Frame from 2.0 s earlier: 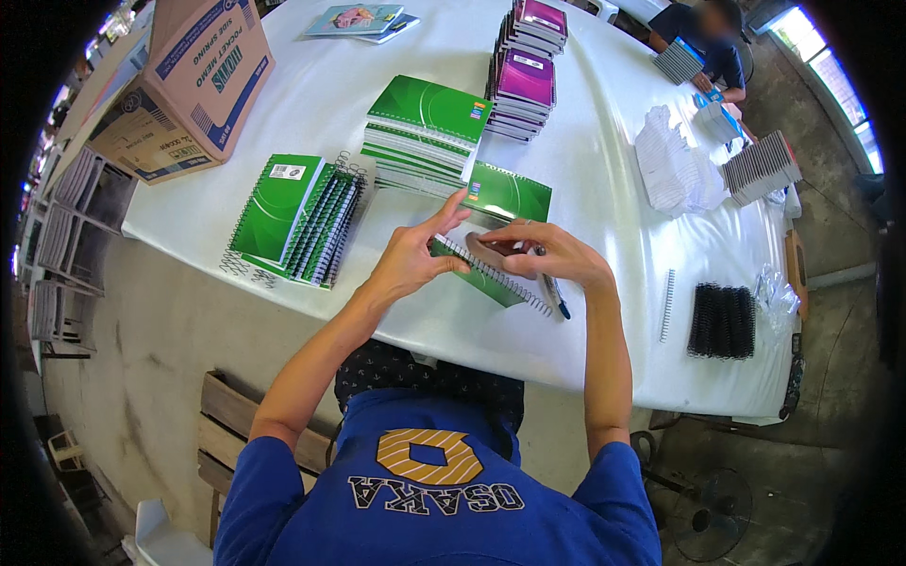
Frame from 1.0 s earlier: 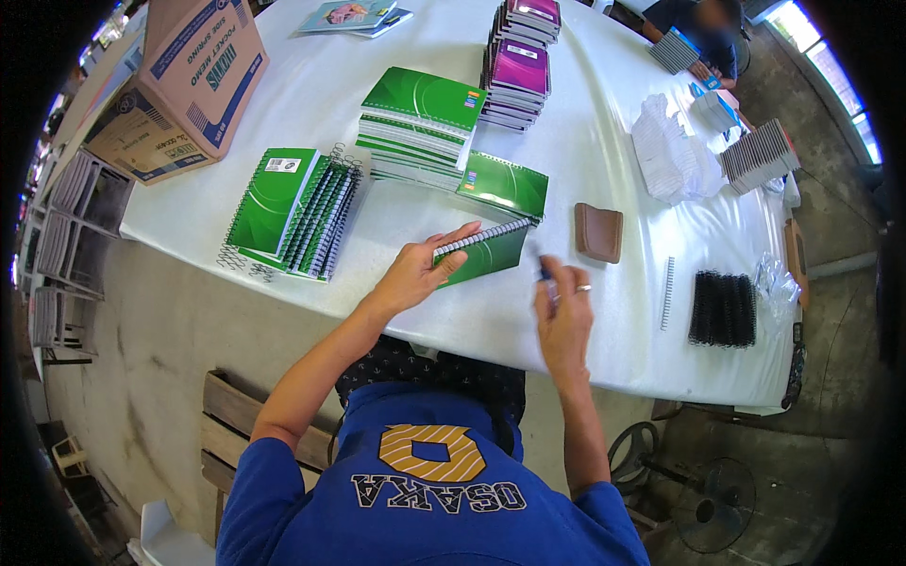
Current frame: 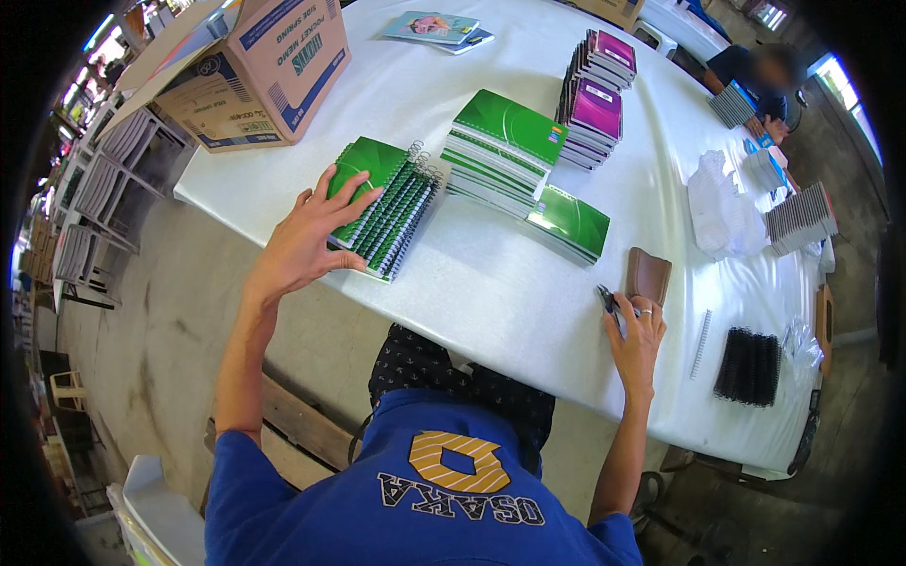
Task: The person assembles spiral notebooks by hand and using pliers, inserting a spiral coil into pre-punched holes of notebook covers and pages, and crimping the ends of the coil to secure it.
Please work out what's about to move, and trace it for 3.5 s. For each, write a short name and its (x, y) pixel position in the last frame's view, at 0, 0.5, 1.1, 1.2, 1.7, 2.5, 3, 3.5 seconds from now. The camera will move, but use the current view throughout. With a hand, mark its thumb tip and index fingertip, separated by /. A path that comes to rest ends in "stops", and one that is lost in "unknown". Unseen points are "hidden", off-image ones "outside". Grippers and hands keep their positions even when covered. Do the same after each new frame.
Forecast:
brown leather pad: (648, 276) (648, 276) (648, 276) (648, 276) (648, 276) (648, 276) (653, 273) (590, 301)
blue-handled pliers: (610, 304) (632, 323) stops
green notebook: (571, 221) (579, 219) (514, 291) (524, 289) (521, 285) (523, 283) (522, 291) (533, 296)
black spiral coil: (701, 344) (701, 344) (701, 344) (712, 343) (614, 309) (611, 309) (611, 344) (620, 348)
left hand: (367, 266)/(377, 190) (453, 273)/(477, 210) (549, 314)/(572, 278) (557, 312)/(579, 276) (560, 312)/(577, 274) (559, 309)/(589, 274) (548, 336)/(575, 307) (536, 317)/(578, 248)
right hand: (616, 308)/(623, 293) (602, 232)/(616, 243) (655, 303)/(659, 295) (712, 311)/(719, 313) (577, 309)/(583, 295) (579, 311)/(587, 297) (623, 302)/(630, 283) (596, 324)/(574, 297)

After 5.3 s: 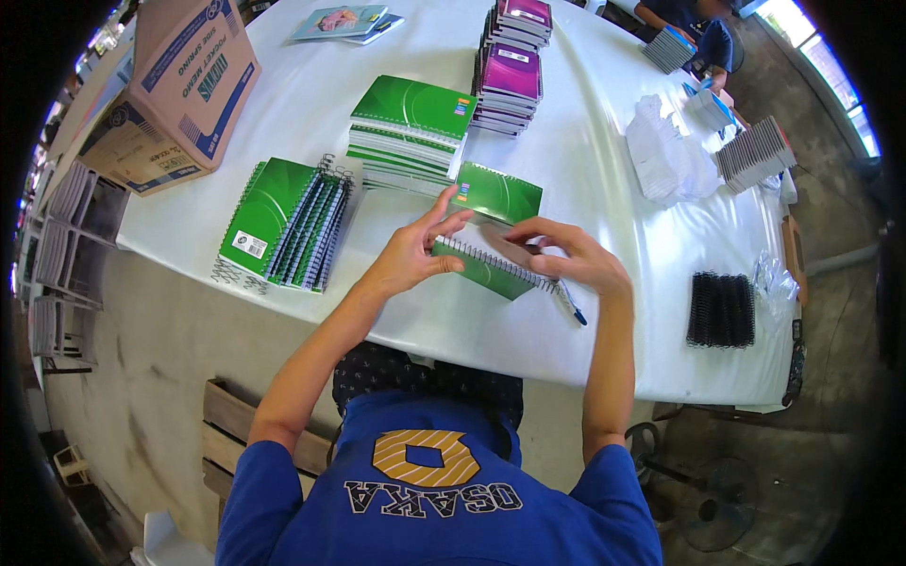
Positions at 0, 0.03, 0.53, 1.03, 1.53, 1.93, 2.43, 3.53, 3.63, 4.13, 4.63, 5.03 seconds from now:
brown leather pad: (507, 246) (533, 248) (606, 251) stops
blue-handled pliers: (568, 299) (568, 299) (568, 299) (568, 299) (558, 271) (510, 346) (494, 316) (557, 290) stops
green notebook: (484, 269) (485, 267) (474, 278) (471, 280) (477, 255) (480, 251) (487, 254) (261, 192) (279, 206) (272, 212) (283, 213) (272, 215)
black spiral coil: (494, 263) (497, 260) (475, 271) (465, 273) (477, 251) (482, 249) (488, 253) (260, 185) (282, 200) hidden hidden hidden
left hand: (469, 269)/(456, 186) (468, 269)/(460, 193) (467, 291)/(482, 257) (464, 292)/(480, 253) (459, 280)/(465, 236) (464, 279)/(467, 232) (469, 281)/(476, 233) (200, 247)/(221, 151) (195, 240)/(232, 135) (249, 173)/(277, 174) (253, 164)/(291, 183) (149, 291)/(179, 261)
right hand: (535, 271)/(513, 245) (550, 274)/(532, 246) (489, 292)/(490, 268) (476, 289)/(480, 268) (563, 286)/(565, 264) (529, 289)/(531, 271) (494, 331)/(501, 296) (437, 273)/(460, 208) (335, 260)/(349, 169) (338, 231)/(332, 190) (308, 182)/(322, 200) (277, 119)/(303, 124)

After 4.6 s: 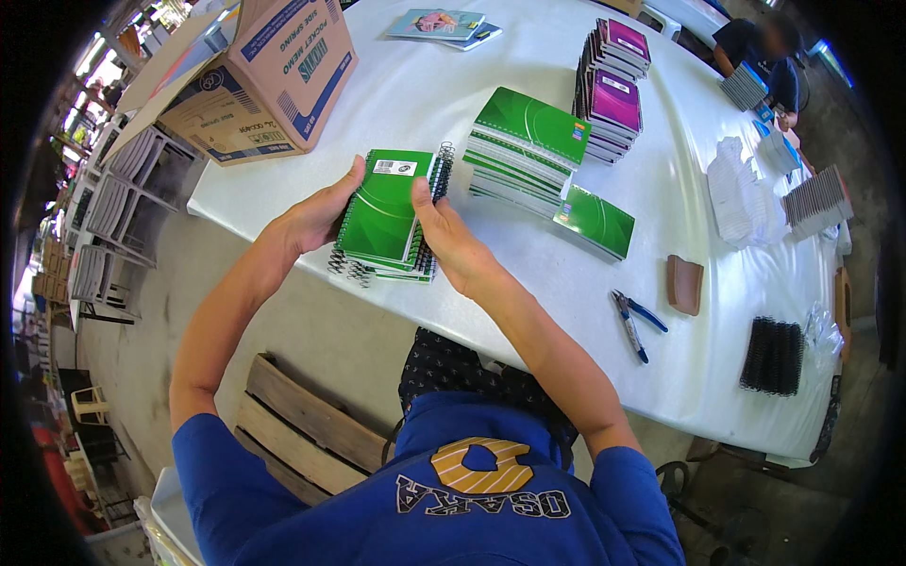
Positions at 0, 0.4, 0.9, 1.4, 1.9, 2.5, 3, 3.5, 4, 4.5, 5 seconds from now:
green notebook: (385, 205) (386, 206) (373, 223) (392, 225) stops
green notebook: (595, 219) (595, 219) (595, 219) (595, 219) (595, 219) (595, 219) (593, 216) (568, 304) (590, 316) (582, 324) (582, 323)
stack of green spiral notebooks: (392, 218) (394, 219) (388, 235) (398, 240) (401, 241) (400, 239) (409, 243) stops
left hand: (361, 153)/(393, 177) (234, 261)/(269, 236) (311, 248)/(362, 252) (317, 224)/(359, 225) (319, 236)/(361, 245) (392, 151)/(401, 197) (437, 205)/(451, 136) (548, 307)/(518, 231) (589, 325)/(614, 278) (577, 326)/(601, 297) (582, 329)/(603, 300)
right hand: (421, 180)/(422, 199) (407, 113)/(423, 123) (377, 150)/(397, 189) (448, 159)/(424, 211) (452, 173)/(429, 210) (381, 308)/(393, 298) (614, 225)/(638, 243) (580, 313)/(600, 312) (596, 320)/(612, 302) (750, 325)/(754, 328) (754, 320)/(759, 324)

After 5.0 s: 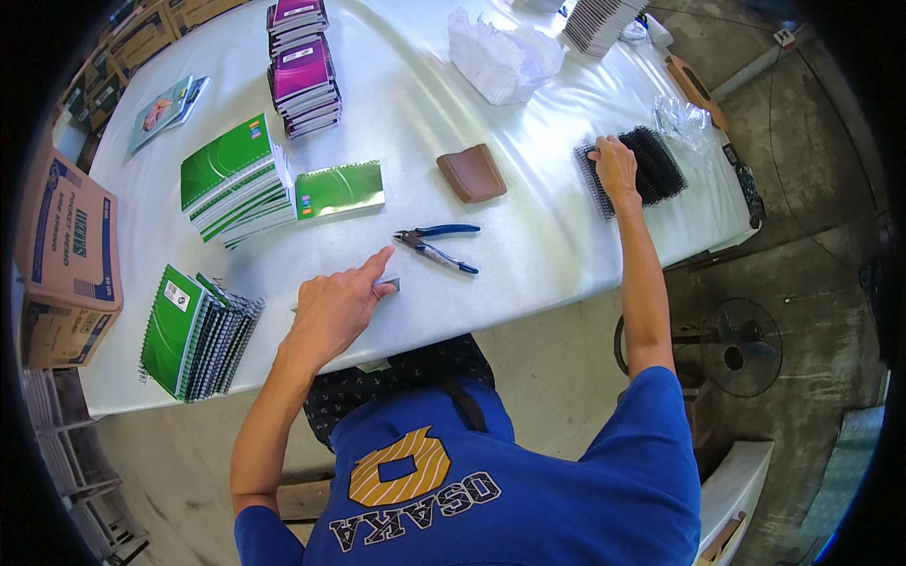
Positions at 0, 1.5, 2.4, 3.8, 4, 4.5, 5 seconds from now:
brown leather pad: (471, 174) (471, 174) (388, 261) (345, 266) (346, 263) (469, 171) (469, 171)
blue-handled pliers: (432, 243) (432, 243) (432, 243) (432, 243) (432, 243) (432, 243) (384, 298)
green notebook: (375, 289) (346, 298) (367, 288) (367, 281) (368, 279) (364, 281) (356, 254)
black spiral coil: (590, 178) (398, 284) (434, 285) (378, 274) (372, 273) (368, 272) (355, 245)
left hand: (388, 290)/(391, 249) (398, 297)/(407, 255) (382, 296)/(360, 207) (357, 294)/(309, 212) (355, 292)/(305, 213) (345, 296)/(350, 253) (350, 282)/(337, 236)
right hand: (592, 152)/(600, 152) (425, 283)/(422, 275) (420, 263)/(385, 251) (385, 246)/(360, 250) (372, 255)/(355, 251) (466, 213)/(461, 185) (400, 307)/(381, 274)

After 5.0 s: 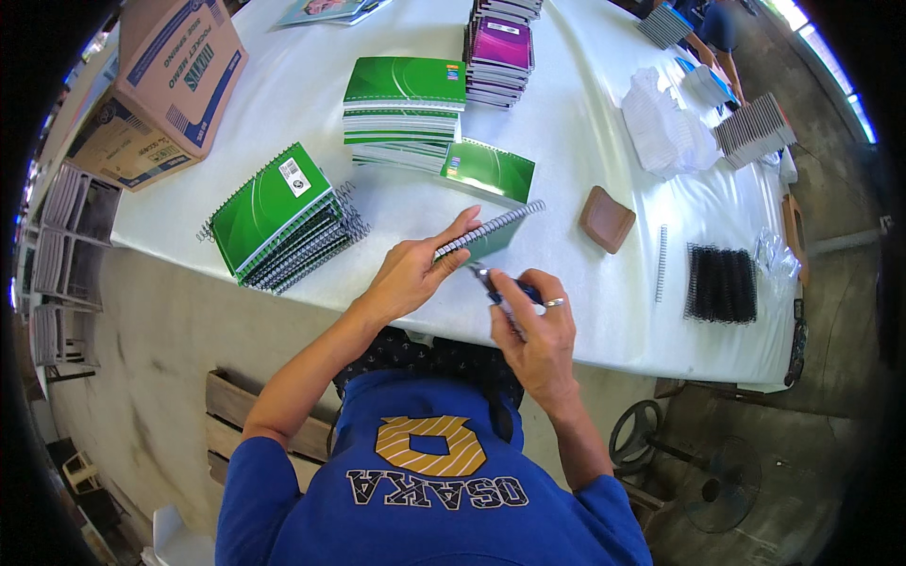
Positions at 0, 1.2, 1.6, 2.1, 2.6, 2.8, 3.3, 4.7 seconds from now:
brown leather pad: (606, 219) (606, 219) (606, 219) (606, 219) (606, 219) (606, 219) (606, 219) (528, 251)
blue-handled pliers: (500, 290) (551, 257) (569, 261) stops
green notebook: (484, 236) (284, 192) (273, 204) stops
green notebook: (488, 168) (488, 168) (497, 169) (471, 261) (459, 261) (463, 261) (462, 258) (478, 259)
black spiral coil: (488, 228) (260, 168) hidden hidden hidden hidden hidden hidden
black spiral coil: (661, 263) (661, 263) (661, 263) (661, 263) (661, 263) (667, 255) (548, 276) (547, 281)
left hand: (468, 257)/(474, 210) (258, 305)/(280, 213) (330, 328)/(334, 241) (466, 275)/(409, 199) (499, 276)/(525, 237) (503, 278)/(525, 236) (506, 279)/(523, 233) (489, 277)/(515, 187)
right hand: (504, 304)/(509, 267) (556, 236)/(565, 215) (516, 176)/(547, 181) (482, 270)/(497, 254) (629, 237)/(637, 232) (664, 247)/(670, 247) (539, 280)/(534, 267) (542, 276)/(511, 246)

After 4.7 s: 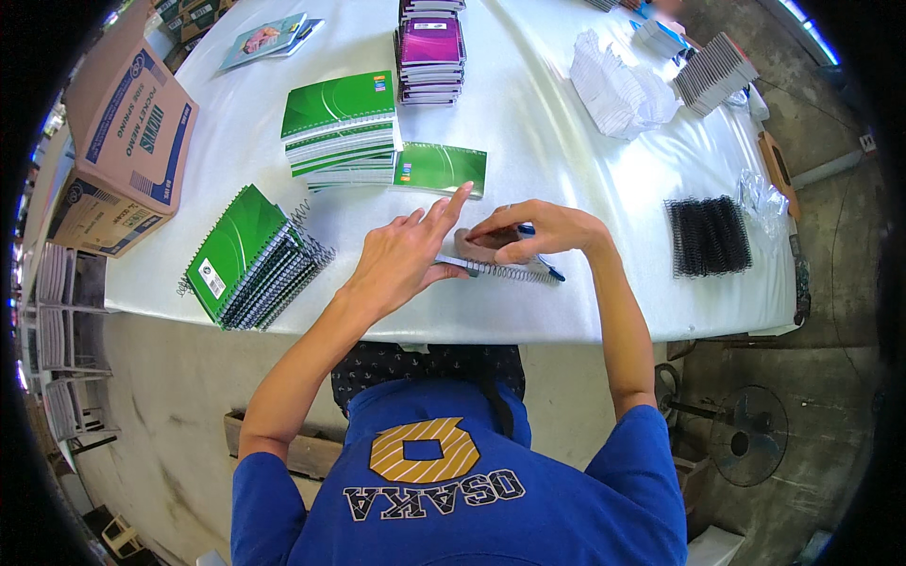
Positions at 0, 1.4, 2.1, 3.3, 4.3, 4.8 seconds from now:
brown leather pad: (486, 245) (471, 238) (556, 193) (569, 194) stops
blue-handled pliers: (542, 262) (542, 262) (542, 262) (450, 276) (475, 247) (475, 247)
green notebook: (442, 262) (448, 259) (453, 260) (437, 208) (319, 230) (212, 227)
black spiral coil: (507, 272) (467, 255) (453, 254) (427, 210) (199, 254) (144, 231)
left hand: (459, 276)/(464, 183) (437, 261)/(394, 177) (429, 262)/(435, 220) (414, 245)/(422, 189) (233, 270)/(279, 163) (159, 226)/(197, 151)
right hand: (508, 266)/(475, 242) (480, 240)/(455, 224) (557, 216)/(548, 187) (453, 300)/(454, 256) (388, 266)/(386, 199) (213, 303)/(180, 278)

